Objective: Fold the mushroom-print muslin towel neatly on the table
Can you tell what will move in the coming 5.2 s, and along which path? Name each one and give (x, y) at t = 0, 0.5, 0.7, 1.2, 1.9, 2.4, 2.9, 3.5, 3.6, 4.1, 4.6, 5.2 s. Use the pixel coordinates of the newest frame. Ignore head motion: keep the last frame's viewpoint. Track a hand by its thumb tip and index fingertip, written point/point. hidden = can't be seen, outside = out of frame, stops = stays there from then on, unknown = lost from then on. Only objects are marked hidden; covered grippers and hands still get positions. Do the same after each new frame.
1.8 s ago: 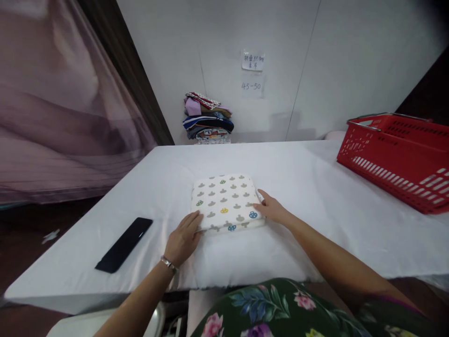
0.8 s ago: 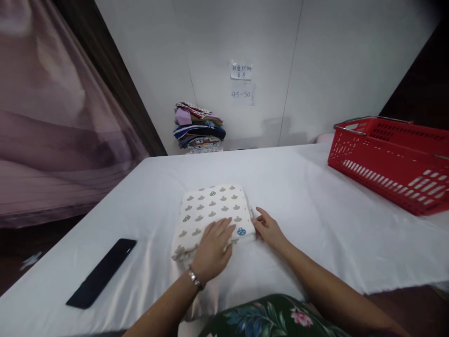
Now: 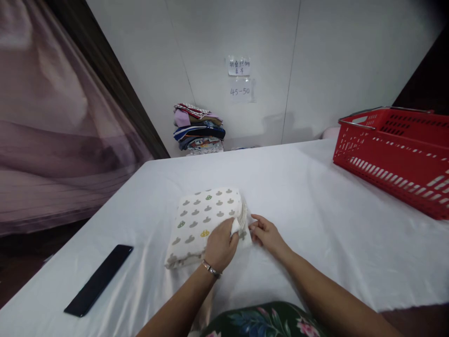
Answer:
left hand: (233, 232)/(237, 220) (235, 237)/(240, 221) (234, 236)/(239, 220) (237, 242)/(244, 225) (235, 241)/(245, 226) (237, 243)/(247, 228) (242, 247)/(248, 230) (209, 236)/(203, 220) (206, 236)/(201, 223) (200, 240)/(192, 226) (200, 208)/(196, 199) (202, 207)/(194, 199)
right hand: (252, 227)/(251, 216) (245, 211)/(244, 214) (243, 210)/(241, 211) (241, 208)/(240, 210) (233, 200)/(236, 209) (235, 202)/(234, 198) (236, 198)/(238, 190) (236, 199)/(238, 191) (237, 200)/(239, 193) (218, 206)/(223, 192) (209, 213)/(217, 196) (207, 229)/(214, 208)

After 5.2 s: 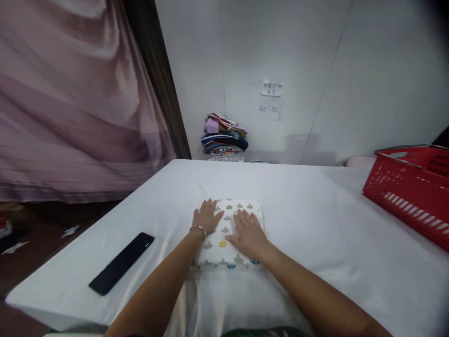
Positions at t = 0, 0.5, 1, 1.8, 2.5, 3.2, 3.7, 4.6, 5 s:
white mushroom-print muslin towel: (232, 230) (232, 230) (232, 230) (232, 230) (228, 229) (227, 229) (224, 231) (210, 220) (227, 219)
left hand: (222, 211)/(215, 202) (205, 225)/(202, 215) (191, 268)/(196, 246) (181, 266)/(204, 247) (182, 258)/(200, 242) (214, 268)/(223, 246) (254, 237)/(253, 222) (202, 204)/(199, 195) (207, 191)/(208, 172)
right hand: (228, 234)/(235, 215) (271, 234)/(266, 225) (274, 270)/(256, 257) (271, 258)/(253, 252) (267, 260)/(252, 251) (270, 248)/(258, 237) (263, 235)/(253, 222) (257, 226)/(255, 201) (274, 223)/(270, 184)

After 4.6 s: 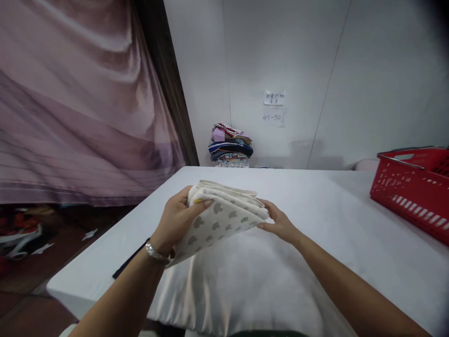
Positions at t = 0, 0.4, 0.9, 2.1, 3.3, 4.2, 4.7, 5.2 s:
white mushroom-print muslin towel: (218, 218) (232, 216) (277, 220) (277, 249) (276, 248) (275, 250) (272, 245) (272, 244)
left hand: (212, 200)/(209, 195) (216, 187)/(217, 173) (234, 203)/(242, 195) (232, 255)/(232, 269) (238, 241)/(237, 244) (239, 232)/(238, 236) stops
right hand: (260, 225)/(259, 202) (275, 220)/(272, 186) (320, 206)/(310, 177) (258, 216)/(256, 207) (247, 208)/(244, 207) (245, 211)/(242, 205) (245, 234)/(245, 217) (275, 231)/(278, 216)

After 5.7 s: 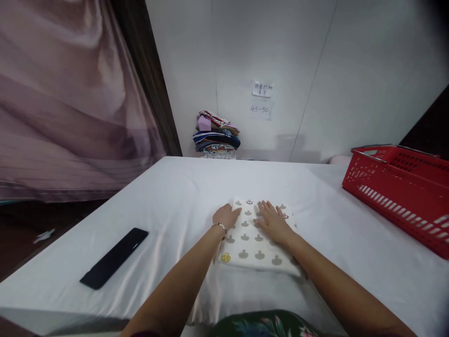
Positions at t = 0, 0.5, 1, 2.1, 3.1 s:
left hand: (239, 209)/(232, 214) (232, 209)/(229, 215) (232, 201)/(229, 207) (246, 227)/(243, 215) (235, 224)/(230, 212)
right hand: (256, 220)/(259, 205) (264, 216)/(269, 203) (264, 216)/(269, 204) (248, 256)/(249, 233) (293, 223)/(294, 216)

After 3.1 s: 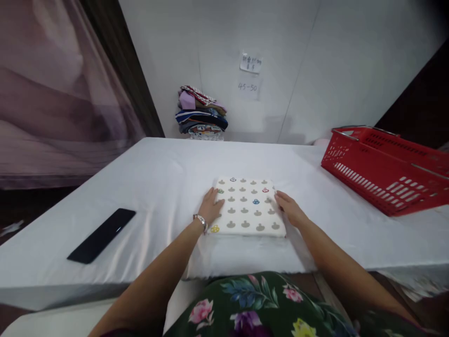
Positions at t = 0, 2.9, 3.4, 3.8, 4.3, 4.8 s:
white mushroom-print muslin towel: (246, 205) (254, 205) (257, 205) (253, 205) (248, 205) (249, 204)
right hand: (276, 196)/(276, 191) (224, 195)/(225, 183) (219, 216)/(219, 199) (218, 260)/(209, 236) (268, 210)/(269, 198) (263, 205)/(262, 200)

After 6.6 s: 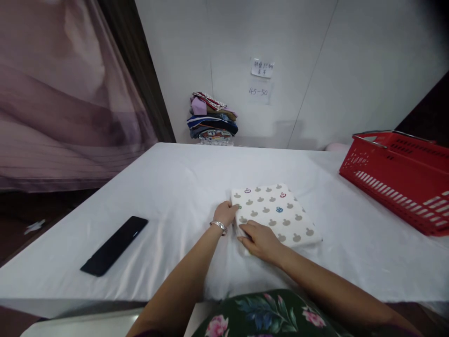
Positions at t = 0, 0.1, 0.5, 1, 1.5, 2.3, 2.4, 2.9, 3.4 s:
left hand: (237, 205)/(233, 212) (238, 201)/(234, 210) (237, 194)/(234, 200) (253, 200)/(248, 188) (253, 205)/(246, 193) (258, 265)/(266, 237) (256, 270)/(265, 240) (242, 250)/(256, 243) (239, 253)/(261, 247)
right hand: (240, 239)/(243, 237) (240, 239)/(244, 238) (239, 243)/(241, 238) (240, 254)/(240, 250) (277, 211)/(279, 197) (301, 211)/(298, 207) (302, 210)/(298, 205) (309, 216)/(306, 205) (313, 218)/(305, 206)

